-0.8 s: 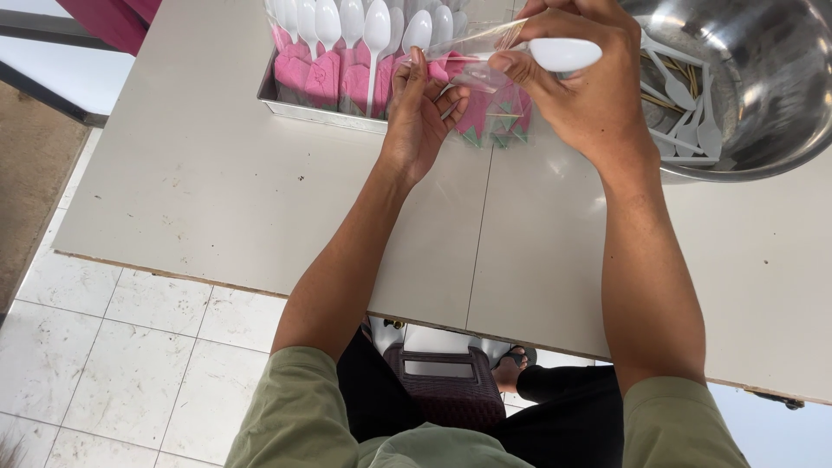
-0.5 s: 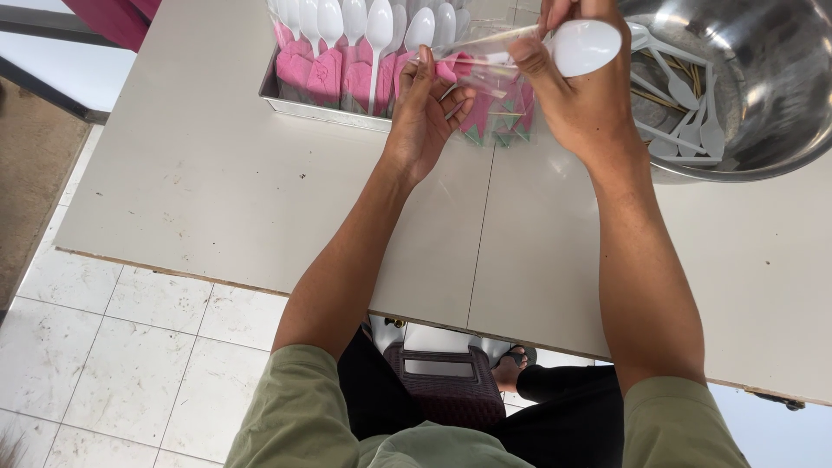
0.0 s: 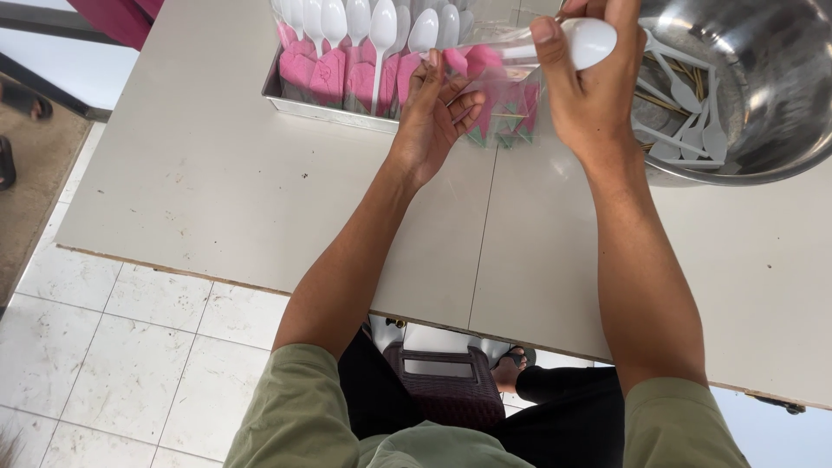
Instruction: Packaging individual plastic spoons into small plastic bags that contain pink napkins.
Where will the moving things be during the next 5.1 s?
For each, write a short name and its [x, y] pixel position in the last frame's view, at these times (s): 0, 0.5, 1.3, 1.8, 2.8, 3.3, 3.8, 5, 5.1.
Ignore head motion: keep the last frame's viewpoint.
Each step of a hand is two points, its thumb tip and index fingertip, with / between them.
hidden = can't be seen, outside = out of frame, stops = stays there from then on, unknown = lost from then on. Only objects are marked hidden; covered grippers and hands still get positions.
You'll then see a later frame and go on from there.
white plastic spoon: [562, 48] [523, 36] [520, 36] [525, 34] [466, 32] [379, 25] [369, 20] hidden hidden
clear plastic bag with pink napkin: [486, 55] [487, 45] [502, 42] [505, 41] [451, 44] [385, 30] [372, 27] hidden hidden
left hand: [433, 59]/[443, 70] [432, 59]/[442, 71] [445, 63]/[448, 65] [454, 65]/[457, 61] [431, 65]/[432, 47] [394, 65]/[396, 48] [359, 59]/[367, 58] [459, 80]/[468, 71] [493, 118]/[493, 86]
right hand: [541, 18]/[570, 7] [551, 38]/[547, 24] [549, 20]/[557, 44] [535, 30]/[591, 72] outside/[567, 39] [608, 5]/[590, 46] [609, 20]/[591, 42] [693, 130]/[688, 133] [699, 137]/[681, 134]

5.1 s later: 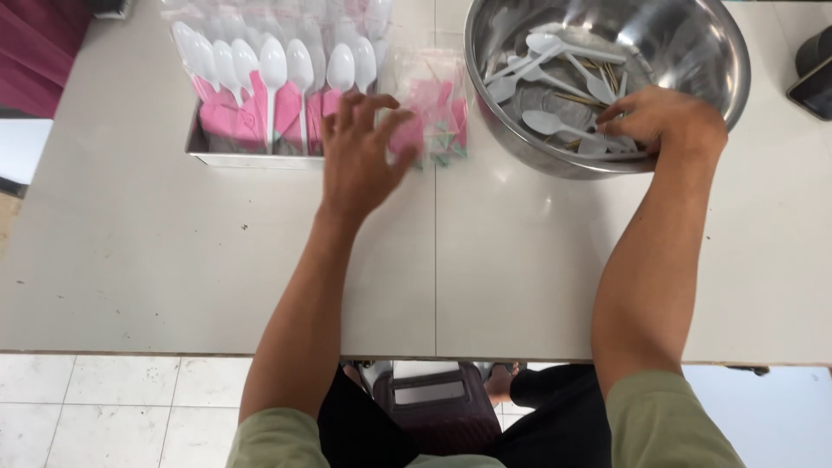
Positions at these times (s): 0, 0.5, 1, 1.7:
white plastic spoon: hidden [620, 118] [626, 41] [578, 23]
clear plastic bag with pink napkin: [422, 114] [422, 114] [417, 107] [393, 89]
left hand: [415, 142]/[407, 112] [424, 177]/[407, 139] [396, 121]/[396, 125] [370, 117]/[369, 79]
right hand: [610, 131]/[595, 129] [643, 117]/[601, 107] [652, 72]/[615, 58] [564, 20]/[577, 12]

